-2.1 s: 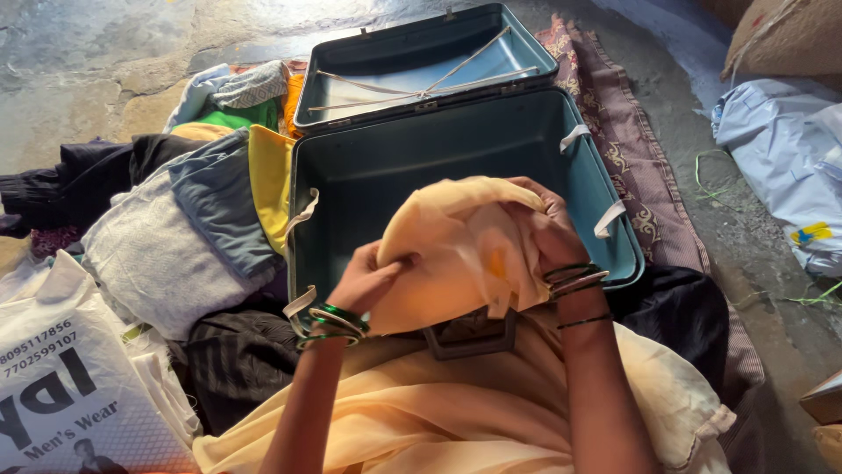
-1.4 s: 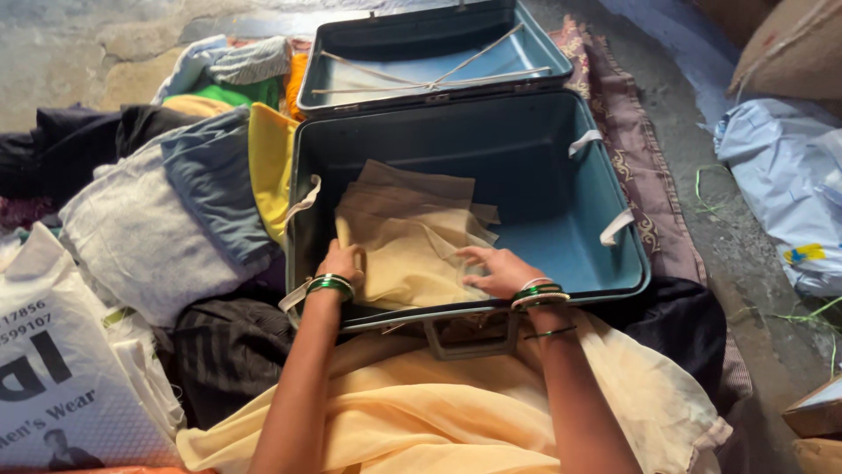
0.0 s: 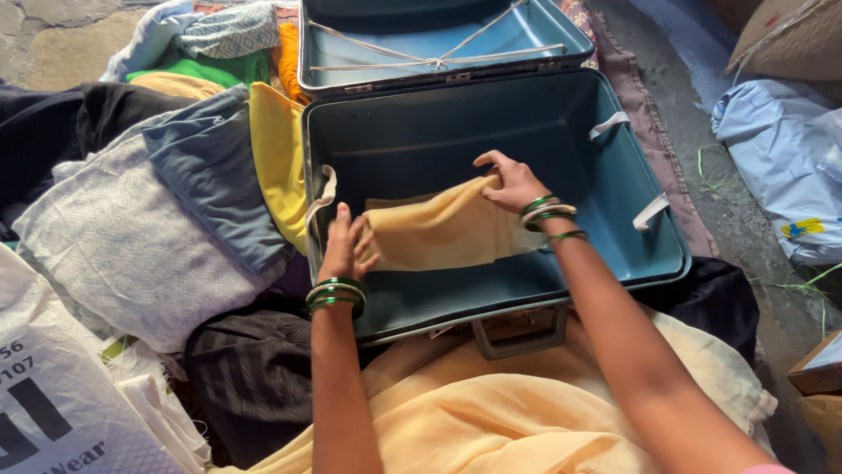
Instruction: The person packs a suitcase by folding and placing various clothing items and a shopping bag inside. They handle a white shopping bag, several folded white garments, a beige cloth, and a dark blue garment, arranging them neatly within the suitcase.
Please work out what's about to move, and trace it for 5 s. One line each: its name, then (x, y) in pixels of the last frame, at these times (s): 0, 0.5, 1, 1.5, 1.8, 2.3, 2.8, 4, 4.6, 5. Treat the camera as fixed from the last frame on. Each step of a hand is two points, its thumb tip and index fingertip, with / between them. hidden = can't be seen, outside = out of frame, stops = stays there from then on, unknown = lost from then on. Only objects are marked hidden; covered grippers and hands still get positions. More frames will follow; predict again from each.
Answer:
beige cloth: (441, 229) (436, 221) (431, 224) (428, 235) (428, 234) (428, 225) (430, 188) (432, 198) (407, 239) (409, 226)
left hand: (346, 207)/(353, 214) (394, 250)/(370, 236) (391, 251)/(376, 245) (373, 263)/(351, 242) (378, 267)/(353, 231) (381, 243)/(386, 214) (415, 192)/(416, 147) (410, 218)/(403, 197) (372, 251)/(343, 220) (382, 237)/(370, 231)
right hand: (483, 193)/(477, 167) (435, 226)/(432, 199) (440, 226)/(438, 212) (436, 252)/(424, 209) (462, 278)/(414, 219) (460, 254)/(428, 203) (442, 192)/(420, 177) (436, 219)/(455, 161) (446, 239)/(447, 222) (429, 228)/(437, 187)

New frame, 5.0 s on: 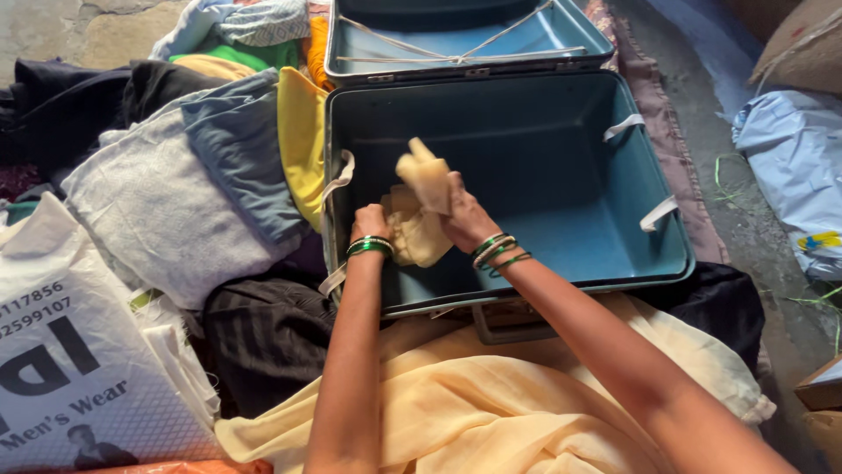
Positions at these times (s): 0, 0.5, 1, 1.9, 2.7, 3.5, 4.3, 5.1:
beige cloth: (418, 211) (409, 223) (419, 187) (443, 192) (444, 224) (452, 223) (447, 218) (443, 220)
left hand: (392, 220)/(381, 215) (388, 222)/(370, 212) (391, 197)/(397, 178) (408, 200)/(390, 144) (405, 224)/(390, 193) (436, 224)/(437, 213) (418, 250)/(426, 228) (411, 204)/(402, 205)
right hand: (437, 211)/(447, 173) (420, 222)/(424, 211) (440, 173)/(432, 184) (471, 215)/(469, 194) (462, 244)/(455, 223) (479, 210)/(492, 200) (487, 262)/(470, 232) (472, 201)/(473, 209)

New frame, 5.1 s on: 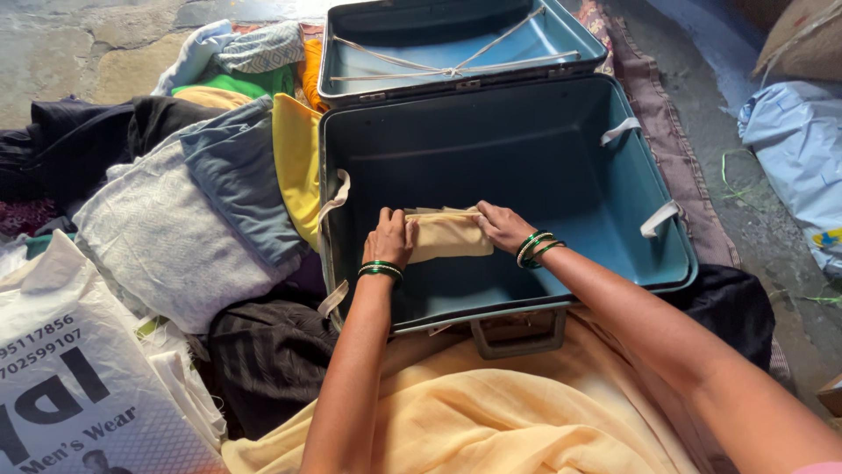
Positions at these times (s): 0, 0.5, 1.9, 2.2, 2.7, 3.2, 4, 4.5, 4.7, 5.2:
beige cloth: (445, 233) (444, 228) (269, 239) (329, 243) (318, 251) (318, 271) stops
left hand: (412, 219)/(403, 219) (413, 215)/(400, 205) (280, 238)/(251, 231) (336, 265)/(312, 241) (306, 240)/(293, 241) (264, 214)/(232, 193) (241, 141)/(204, 113) (159, 147)/(151, 155) (159, 146)/(102, 123) (144, 142)/(117, 100)
right hand: (473, 213)/(475, 220) (464, 203)/(476, 194) (326, 232)/(318, 184) (356, 247)/(344, 203) (436, 239)/(424, 222) (435, 241)/(425, 227) (426, 242)/(415, 229) (388, 240)/(395, 215) (388, 238)/(393, 215) (399, 234)/(396, 214)

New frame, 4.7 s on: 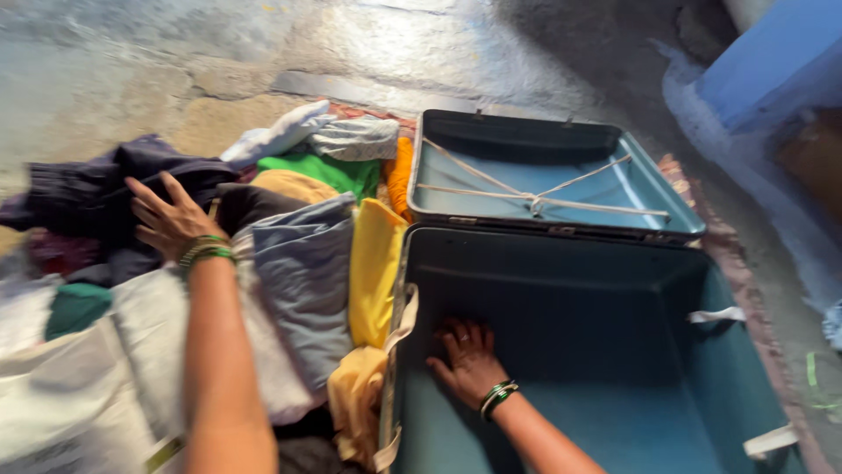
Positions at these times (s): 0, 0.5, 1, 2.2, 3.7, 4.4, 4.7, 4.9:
dark navy garment: (112, 198) (112, 198) (142, 208) (134, 264) (135, 270) (136, 275) (131, 281) (113, 299)
light grey-white towel: (164, 342) (164, 342) (164, 342) (260, 332) (248, 312) (242, 308) (232, 311) (206, 456)
left hand: (217, 209)/(169, 180) (201, 199)/(190, 156) (189, 211)/(183, 181) (213, 279)/(189, 279) (157, 286)/(83, 327) (154, 297)/(78, 345) (136, 305)/(67, 347) (128, 323)/(44, 370)
right hand: (432, 361)/(441, 333) (448, 363)/(448, 337) (451, 367)/(450, 341) (443, 364)/(447, 337) (253, 390)/(220, 367) (260, 369)/(247, 355) (272, 383)/(256, 374) (276, 440)/(260, 422)

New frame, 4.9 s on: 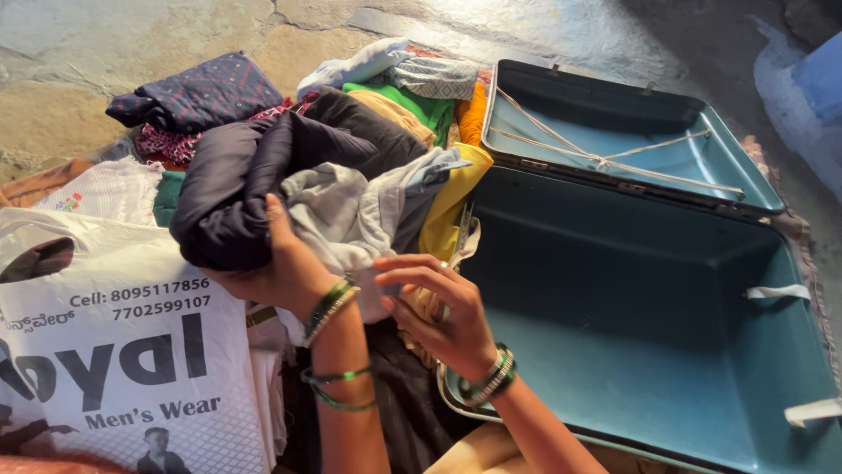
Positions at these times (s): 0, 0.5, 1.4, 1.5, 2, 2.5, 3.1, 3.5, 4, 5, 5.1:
dark navy garment: (237, 191) (328, 216) (349, 247) stops
left hand: (269, 200)/(201, 227) (476, 240)/(362, 258) (546, 328)/(531, 309) (545, 329)/(530, 311) (543, 333)/(531, 315) (546, 332)/(537, 316) (550, 332)/(540, 315) (544, 330)/(534, 314) stops
right hand: (389, 305)/(383, 284) (548, 402)/(567, 388) (616, 446)/(602, 454) (613, 442)/(601, 452) (613, 444)/(601, 452) (605, 447)/(601, 454) (609, 447)/(612, 453) (602, 451)/(598, 450) stops

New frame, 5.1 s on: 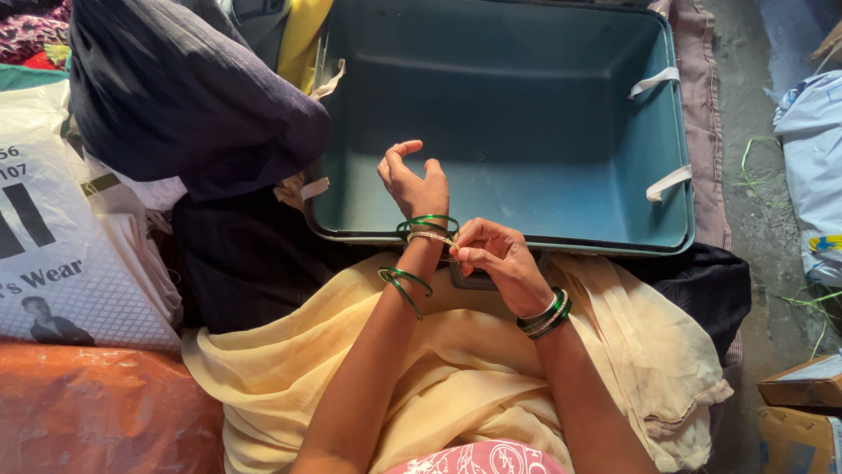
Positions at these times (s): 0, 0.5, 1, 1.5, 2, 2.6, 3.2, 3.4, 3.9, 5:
dark navy garment: (188, 96) (188, 96) (188, 96) (188, 96) (188, 96) (188, 96) (188, 96) (188, 96) (188, 96) (406, 51)
left hand: (429, 164)/(417, 147) (430, 164)/(417, 146) (430, 164)/(418, 147) (429, 163)/(417, 146) (428, 163)/(416, 146) (428, 163)/(416, 146) (429, 165)/(417, 148) (429, 165)/(417, 147) (390, 126)/(380, 102) (437, 16)/outside
right hand: (463, 253)/(462, 252) (464, 249)/(467, 253) (465, 250)/(469, 252) (461, 246)/(466, 248) (462, 248)/(467, 250) (460, 246)/(466, 248) (461, 245)/(466, 249) (462, 246)/(467, 249) (490, 231)/(482, 214) (514, 260)/(525, 216)

